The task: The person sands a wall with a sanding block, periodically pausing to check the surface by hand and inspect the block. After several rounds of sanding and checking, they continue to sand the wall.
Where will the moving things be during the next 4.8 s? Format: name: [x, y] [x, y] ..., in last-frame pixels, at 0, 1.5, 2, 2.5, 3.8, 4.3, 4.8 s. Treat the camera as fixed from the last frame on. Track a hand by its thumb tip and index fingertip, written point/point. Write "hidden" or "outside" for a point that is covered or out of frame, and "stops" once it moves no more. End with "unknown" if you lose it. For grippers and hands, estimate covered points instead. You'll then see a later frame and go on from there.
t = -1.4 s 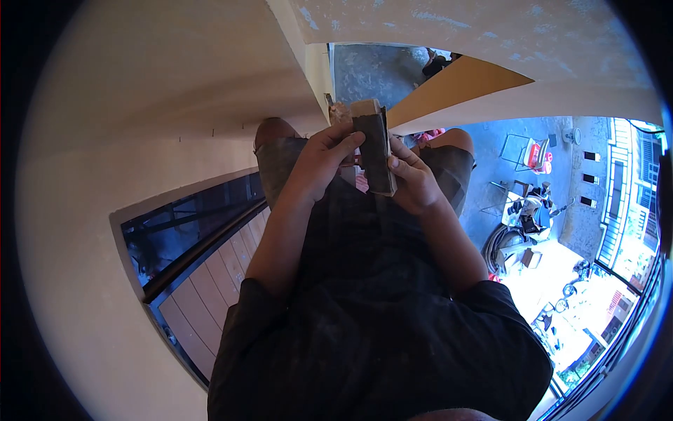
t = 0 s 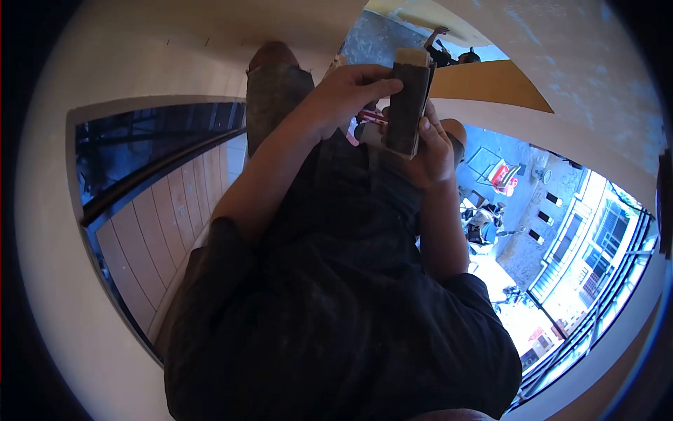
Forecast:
wooden sanding block with dark sandpaper: [407, 103] [413, 109] [428, 110] [468, 115] [573, 131] [600, 142] [615, 152]
left hand: [396, 83]/[400, 83] [408, 92]/[409, 88] [424, 94]/[421, 93] [475, 98]/[470, 98] [595, 118]/[627, 106] [585, 107]/[622, 96] unknown
right hand: [426, 118]/[408, 88] [438, 126]/[416, 96] [442, 131]/[430, 94] [478, 137]/[461, 97] [566, 123]/[578, 134] [586, 132]/[597, 146] [605, 143]/[614, 155]

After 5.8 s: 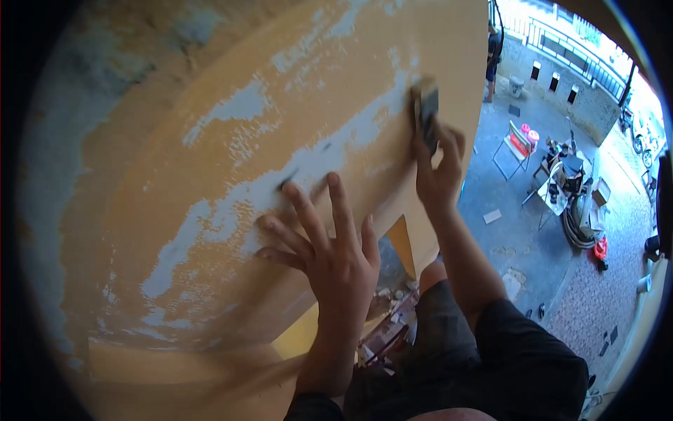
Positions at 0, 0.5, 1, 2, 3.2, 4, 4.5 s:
wooden sanding block with dark sandpaper: [426, 116] [418, 121] [415, 35] [420, 157] [420, 179] [421, 157] [418, 184]
left hand: [364, 222]/[332, 182] [333, 266]/[315, 241] [305, 274]/[247, 261] [301, 281]/[246, 266] [331, 266]/[267, 248] [349, 256]/[275, 244] [344, 263]/[270, 253]
right hand: [416, 153]/[430, 131] [412, 129]/[425, 104] [410, 83]/[425, 52] [413, 178]/[425, 162] [415, 189]/[426, 173] [413, 194]/[425, 177] [411, 196]/[422, 181]

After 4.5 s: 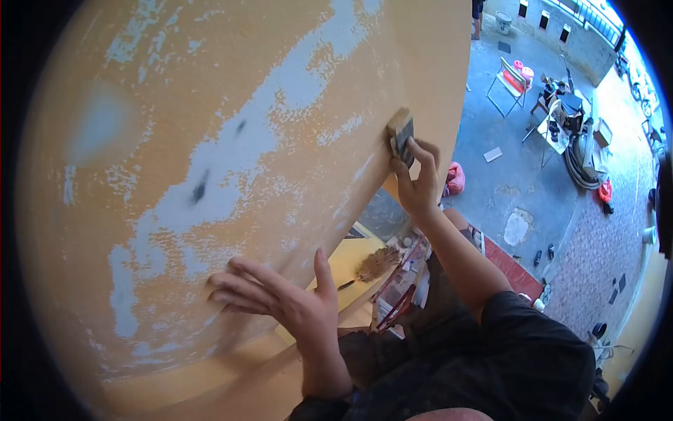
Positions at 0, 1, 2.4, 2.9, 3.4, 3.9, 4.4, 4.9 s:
wooden sanding block with dark sandpaper: [402, 138] [397, 118] [401, 130] [392, 79] [394, 110] [388, 70] [385, 50] [391, 109]
right hand: [396, 152]/[407, 134] [392, 144]/[404, 121] [393, 143]/[403, 122] [387, 126]/[402, 99] [382, 128]/[396, 101] [382, 104]/[396, 80] [378, 93]/[395, 63] [384, 121]/[394, 92]

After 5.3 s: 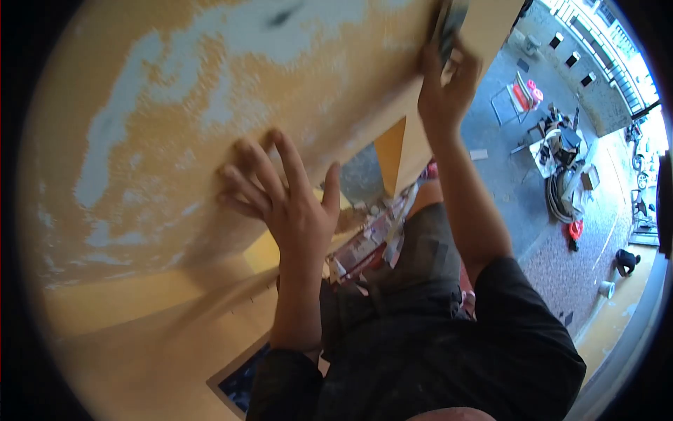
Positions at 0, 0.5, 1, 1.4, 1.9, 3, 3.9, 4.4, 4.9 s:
wooden sanding block with dark sandpaper: [447, 32] [469, 93] [459, 78] [446, 34] [438, 65] outside outside [440, 9] [431, 127]
left hand: [337, 166]/[276, 131] [329, 183]/[291, 142] [329, 186]/[288, 144] [329, 183]/[286, 143] [332, 180]/[284, 143] [340, 186]/[283, 144] [291, 234]/[229, 209] [230, 215]/[166, 203] [250, 278]/[213, 267]
right hand: [427, 48]/[447, 34] [462, 110]/[474, 90] [451, 100]/[465, 80] [432, 73]/[451, 55] [426, 77]/[443, 61] outside outside [429, 25]/[448, 1] [422, 146]/[438, 122]

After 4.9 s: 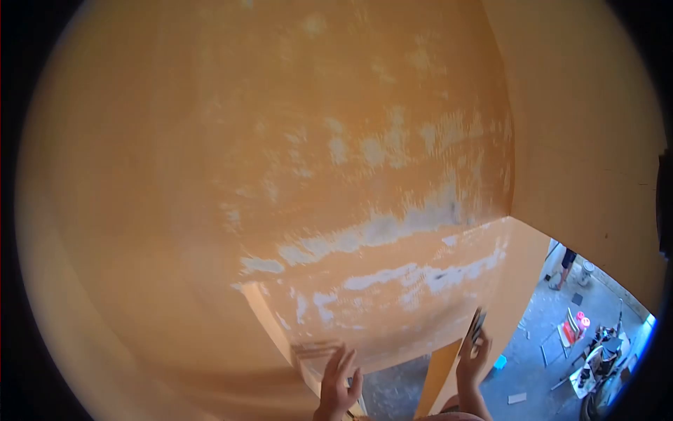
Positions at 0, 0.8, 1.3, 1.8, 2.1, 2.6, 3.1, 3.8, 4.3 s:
wooden sanding block with dark sandpaper: [474, 333] [372, 385] [391, 364] [427, 386] [453, 372] [504, 304] [502, 268] [503, 248] [487, 298]
left hand: [364, 371]/[356, 352] [338, 401]/[327, 378] [356, 406]/[353, 386] [380, 419]/[375, 403] [399, 403]/[397, 390] [450, 329]/[454, 310] [415, 335]/[402, 311] [414, 340]/[403, 316] [414, 343]/[405, 318]
right hand: [468, 342]/[478, 330] [372, 401]/[379, 382] [383, 382]/[385, 370] [422, 402]/[433, 386] [445, 389]/[457, 372] [493, 321]/[506, 308] [490, 288]/[502, 275] [496, 264]/[507, 250] [482, 304]/[492, 293]

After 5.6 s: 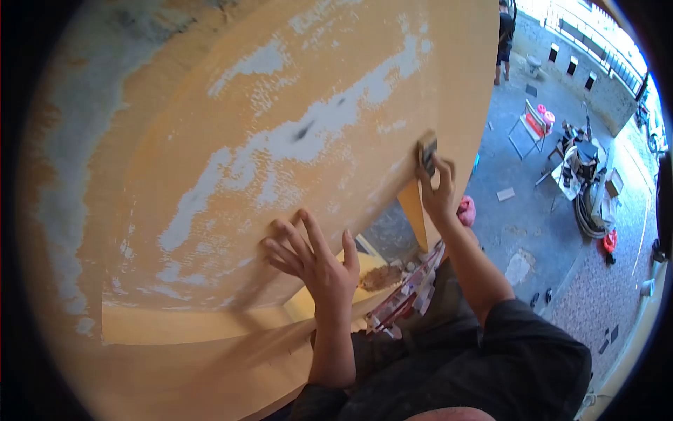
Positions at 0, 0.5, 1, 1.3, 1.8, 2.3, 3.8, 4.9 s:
wooden sanding block with dark sandpaper: [427, 156] [423, 122] [432, 149] [428, 126] [428, 100] [432, 138] [354, 278] [366, 251]
left hand: [346, 233]/[301, 212] [353, 228]/[301, 209] [363, 229]/[303, 212] [377, 230]/[308, 209] [432, 156]/[420, 117] [401, 141]/[388, 89] [333, 307]/[299, 280] [368, 268]/[353, 250]
right hand: [420, 161]/[430, 144] [419, 150]/[429, 132] [427, 154]/[437, 136] [421, 139]/[432, 120] [427, 131]/[438, 110] [429, 144]/[438, 124] [373, 279]/[353, 266] [385, 274]/[377, 245]

